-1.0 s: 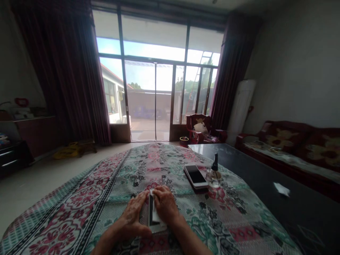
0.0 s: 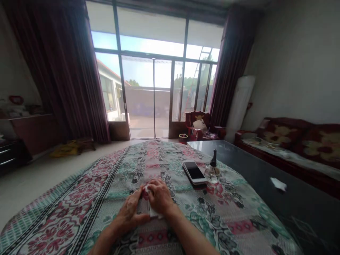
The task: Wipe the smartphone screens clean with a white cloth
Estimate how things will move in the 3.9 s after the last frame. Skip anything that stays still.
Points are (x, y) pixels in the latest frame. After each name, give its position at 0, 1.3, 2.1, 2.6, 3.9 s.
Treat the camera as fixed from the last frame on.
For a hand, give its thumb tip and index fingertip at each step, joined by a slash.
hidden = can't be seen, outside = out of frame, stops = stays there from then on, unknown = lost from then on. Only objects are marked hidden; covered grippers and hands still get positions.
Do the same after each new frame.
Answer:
white smartphone: (152, 198) (153, 197) (154, 197) (156, 191) (154, 194)
white cloth: (155, 210) (157, 206) (158, 205) (160, 223) (162, 206)
left hand: (144, 214)/(144, 186) (147, 212)/(146, 185) (149, 212)/(149, 189) stops
right hand: (149, 191)/(145, 190) (152, 189)/(147, 187) (153, 186)/(149, 186) (153, 203)/(147, 204) (156, 189)/(152, 188)

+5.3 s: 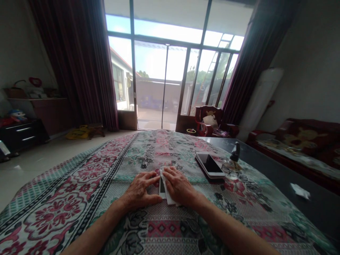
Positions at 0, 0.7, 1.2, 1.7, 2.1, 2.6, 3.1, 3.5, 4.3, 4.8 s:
white cloth: (170, 194) (167, 181) (180, 189) (170, 201) (172, 202) (174, 198) (173, 200) (168, 202) (172, 202) (179, 196)
left hand: (160, 200)/(162, 178) (159, 197)/(161, 179) (158, 194)/(158, 177) (157, 194)/(158, 176) (158, 194)/(159, 178) (156, 195)/(157, 178) stops
right hand: (166, 181)/(160, 174) (164, 170)/(160, 166) (180, 171)/(178, 170) (166, 182)/(163, 184) (167, 183)/(160, 183) (169, 180)/(164, 179) (168, 181)/(162, 183) (161, 185)/(156, 186) (167, 184)/(161, 185) (177, 178)/(173, 178)

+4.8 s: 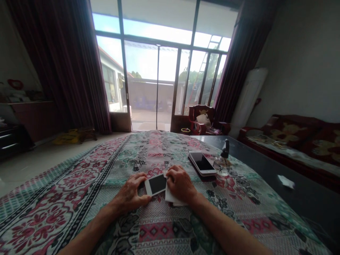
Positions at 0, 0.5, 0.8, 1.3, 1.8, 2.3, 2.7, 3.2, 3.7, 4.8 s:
white cloth: (172, 196) (166, 204) (170, 199) (169, 194) (170, 192) (173, 203) (173, 203) (170, 192) (173, 202) (163, 200)
right hand: (170, 178)/(166, 178) (161, 184)/(156, 185) (166, 180)/(162, 182) (165, 177)/(161, 176) (170, 174)/(165, 174) (175, 185)/(168, 185) (176, 187)/(168, 186) (169, 175)/(163, 175) (174, 189)/(166, 187) (161, 186)/(155, 179)

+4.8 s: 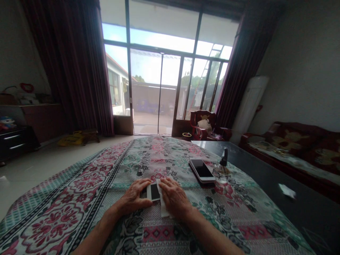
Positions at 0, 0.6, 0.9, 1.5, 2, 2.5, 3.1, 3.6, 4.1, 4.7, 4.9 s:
white smartphone: (158, 191) (163, 190) (161, 191) (164, 193) (165, 195) (159, 196) (156, 195) (155, 195) (152, 188) (147, 186) (152, 189)
white cloth: (165, 204) (158, 205) (158, 203) (154, 203) (152, 206) (166, 208) (178, 208) (178, 210) (174, 203) (162, 213) (166, 206)
left hand: (152, 202)/(152, 184) (149, 203)/(151, 184) (149, 203)/(151, 185) (147, 205)/(151, 186) (146, 206)/(150, 184) (146, 207)/(152, 185) (141, 204)/(149, 183) (158, 205)/(161, 186) (155, 196)/(158, 180) (153, 189)/(155, 176) (156, 194)/(159, 179)
right hand: (163, 191)/(157, 184) (159, 206)/(151, 196) (155, 191)/(151, 182) (155, 208)/(147, 198) (155, 214)/(146, 200) (165, 201)/(157, 192) (176, 195)/(167, 190) (175, 193)/(166, 191) (174, 184)/(168, 181) (163, 189)/(158, 185) (167, 184)/(163, 182)

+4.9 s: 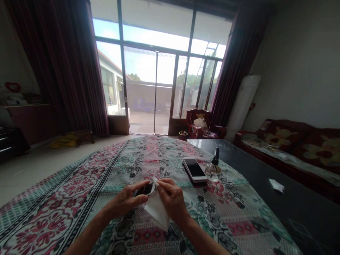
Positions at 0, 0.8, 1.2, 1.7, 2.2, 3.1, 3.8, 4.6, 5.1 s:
white cloth: (157, 208) (157, 207) (148, 217) (165, 198) (158, 209) (154, 215) (153, 212) (149, 208) (148, 213)
left hand: (147, 196)/(151, 181) (148, 197)/(152, 182) (145, 193)/(150, 179) (143, 193)/(151, 183) (142, 193)/(150, 182) (144, 193)/(151, 182) (142, 184)/(150, 179) (147, 188)/(154, 178) (147, 187)/(154, 179)
right hand: (159, 186)/(154, 183) (161, 184)/(156, 181) (153, 192)/(146, 187) (166, 179)/(162, 179) (159, 186)/(153, 181) (156, 187)/(149, 183) (157, 185)/(154, 183) (155, 187)/(149, 183) (153, 189)/(147, 187)

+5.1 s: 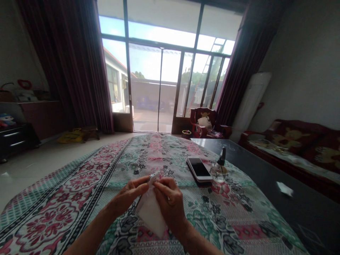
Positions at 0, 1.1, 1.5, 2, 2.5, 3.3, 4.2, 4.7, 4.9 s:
white smartphone: (146, 191) (147, 195) (145, 195) (145, 192) (142, 188) (146, 192) (155, 188) (191, 175) (200, 169)
white cloth: (152, 211) (155, 211) (152, 216) (151, 220) (148, 231) (166, 236) stops
left hand: (151, 185)/(158, 177) (152, 187)/(159, 178) (152, 185)/(159, 177) (149, 181)/(155, 173) (151, 178)/(149, 170) (140, 206)/(146, 179) (155, 187)/(156, 185) (190, 174)/(189, 171) (195, 166)/(195, 167)
right hand: (158, 187)/(152, 185) (159, 187)/(154, 183) (158, 188)/(153, 185) (155, 196)/(150, 191) (150, 209)/(142, 208) (159, 198)/(159, 206) (158, 200)/(159, 188) (193, 193)/(192, 173) (208, 181)/(207, 171)

